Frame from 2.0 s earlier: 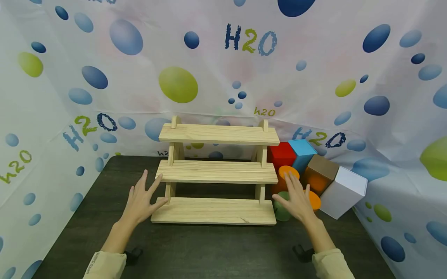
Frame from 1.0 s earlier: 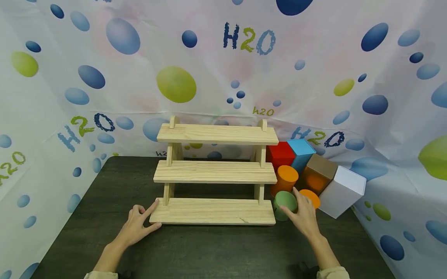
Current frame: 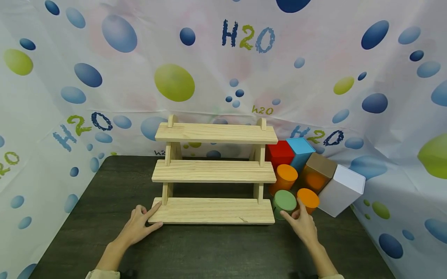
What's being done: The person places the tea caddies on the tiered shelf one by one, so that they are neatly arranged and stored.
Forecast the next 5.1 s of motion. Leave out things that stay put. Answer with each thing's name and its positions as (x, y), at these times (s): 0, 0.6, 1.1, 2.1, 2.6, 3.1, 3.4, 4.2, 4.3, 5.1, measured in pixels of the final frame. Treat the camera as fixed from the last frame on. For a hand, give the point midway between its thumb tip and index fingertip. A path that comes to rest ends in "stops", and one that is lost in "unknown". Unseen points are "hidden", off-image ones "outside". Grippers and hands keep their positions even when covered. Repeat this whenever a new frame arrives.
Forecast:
green round tea caddy: (283, 205) (283, 204) (283, 203) (285, 202) (285, 200) (274, 200) (269, 200) (238, 199) (234, 199) (208, 202)
right hand: (290, 206) (287, 204) (286, 203) (289, 202) (289, 201) (278, 200) (272, 200) (239, 198) (236, 198) (210, 200)

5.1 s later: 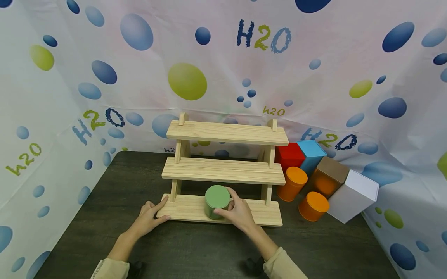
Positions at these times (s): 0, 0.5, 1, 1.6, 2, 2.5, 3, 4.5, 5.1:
green round tea caddy: (217, 201) (209, 203) (207, 203) (207, 203) (204, 202) (199, 201) (192, 199) (188, 198) (188, 199)
right hand: (218, 200) (210, 201) (207, 201) (208, 201) (207, 200) (201, 198) (194, 196) stops

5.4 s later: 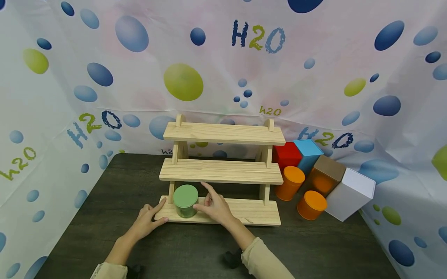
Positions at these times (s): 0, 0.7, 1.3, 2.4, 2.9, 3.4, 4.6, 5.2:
right hand: (196, 195) (224, 199) (258, 196) (305, 197) (319, 201) (323, 205) (317, 202) (318, 202)

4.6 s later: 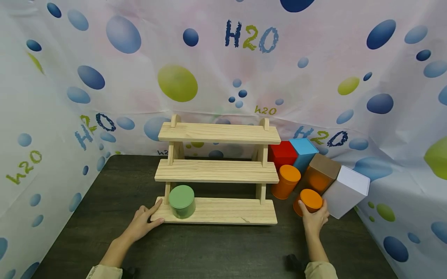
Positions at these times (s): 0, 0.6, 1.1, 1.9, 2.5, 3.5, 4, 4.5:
short orange round tea caddy: (308, 203) (308, 203) (310, 204) (310, 203) (307, 199) (289, 199) (278, 201) (261, 203)
right hand: (313, 200) (314, 201) (316, 202) (316, 201) (312, 197) (294, 196) (282, 198) (265, 200)

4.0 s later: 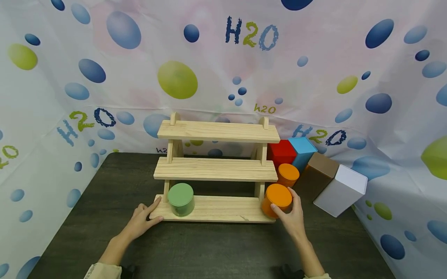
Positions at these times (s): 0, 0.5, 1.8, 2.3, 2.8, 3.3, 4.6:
short orange round tea caddy: (277, 200) (260, 202) (227, 201) (220, 200) (215, 200) stops
right hand: (280, 197) (263, 199) (229, 197) (222, 196) (216, 197) stops

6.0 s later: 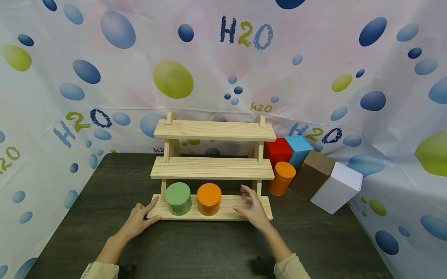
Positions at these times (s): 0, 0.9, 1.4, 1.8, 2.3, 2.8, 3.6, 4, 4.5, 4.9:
right hand: (237, 197) (263, 192) (276, 188) (285, 186) (289, 183) (288, 179) (287, 173) (287, 173) (288, 176) (291, 179)

